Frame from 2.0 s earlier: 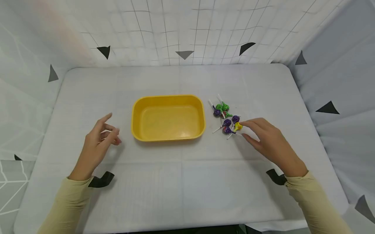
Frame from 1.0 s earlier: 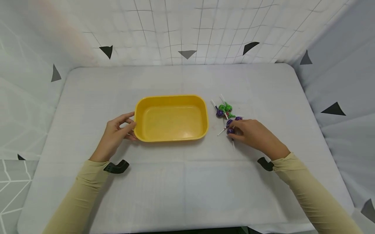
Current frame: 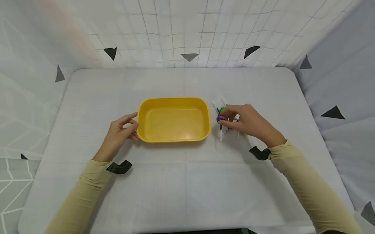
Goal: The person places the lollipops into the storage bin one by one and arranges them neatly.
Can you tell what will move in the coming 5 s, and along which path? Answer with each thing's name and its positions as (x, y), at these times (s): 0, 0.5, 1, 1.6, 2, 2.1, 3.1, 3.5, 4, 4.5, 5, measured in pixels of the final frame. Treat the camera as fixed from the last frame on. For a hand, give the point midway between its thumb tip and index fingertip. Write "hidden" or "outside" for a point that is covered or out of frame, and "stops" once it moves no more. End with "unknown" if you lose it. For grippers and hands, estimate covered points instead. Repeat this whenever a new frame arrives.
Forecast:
purple lollipop: (221, 124) (211, 119) (199, 117) (184, 113) (174, 112) (171, 114) (152, 120) (148, 123) stops
right hand: (224, 122) (214, 116) (203, 114) (186, 110) (177, 109) (174, 110) (154, 116) (151, 117) (150, 117) (150, 117) (157, 112)

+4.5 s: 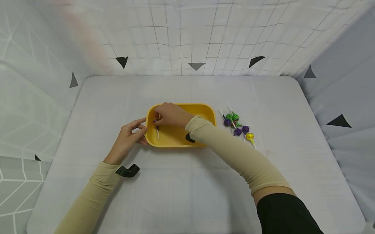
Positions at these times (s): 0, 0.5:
right hand: (158, 122) (166, 117)

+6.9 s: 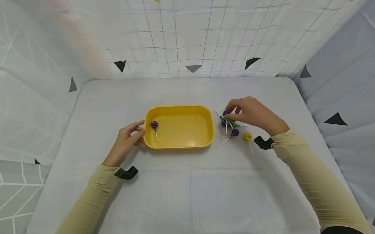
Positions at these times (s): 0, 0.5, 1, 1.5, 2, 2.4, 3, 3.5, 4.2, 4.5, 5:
purple lollipop: (226, 119) (216, 118) (206, 118) (196, 119) (188, 119) (180, 120) (172, 122) (167, 125) (162, 127) stops
right hand: (230, 116) (220, 115) (209, 116) (198, 116) (191, 116) (183, 118) (175, 120) (169, 122) (165, 124) stops

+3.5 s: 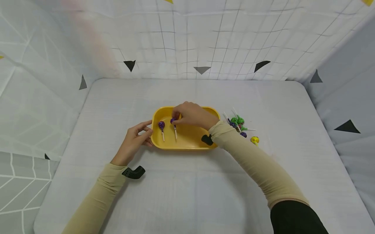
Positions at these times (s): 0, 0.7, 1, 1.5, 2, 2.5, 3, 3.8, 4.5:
right hand: (177, 123) (173, 125) (171, 125) (171, 125) (171, 125) (171, 124) (174, 122) (192, 116) (216, 114)

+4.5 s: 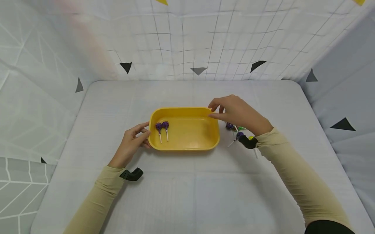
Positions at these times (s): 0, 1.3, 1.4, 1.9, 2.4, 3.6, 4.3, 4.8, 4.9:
purple lollipop: (238, 136) (238, 136) (238, 136) (238, 137) (241, 139) (238, 140) (234, 136) (231, 131) (230, 130)
right hand: (213, 114) (245, 127) (246, 128) (245, 134) (242, 136) (241, 139) (238, 134) (235, 130) (234, 129)

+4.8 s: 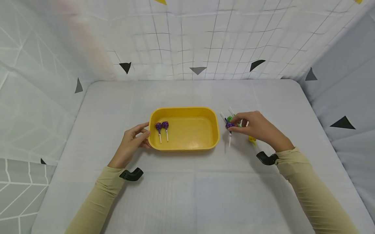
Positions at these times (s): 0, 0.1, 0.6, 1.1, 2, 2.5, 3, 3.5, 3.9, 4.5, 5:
purple lollipop: (231, 131) (230, 129) (224, 126) (216, 123) (200, 120) (193, 120) (185, 121) (179, 124) (176, 127) (173, 129) (171, 129)
right hand: (234, 129) (233, 128) (227, 124) (219, 121) (202, 118) (195, 118) (188, 120) (182, 121) (178, 124) (175, 126) (174, 125)

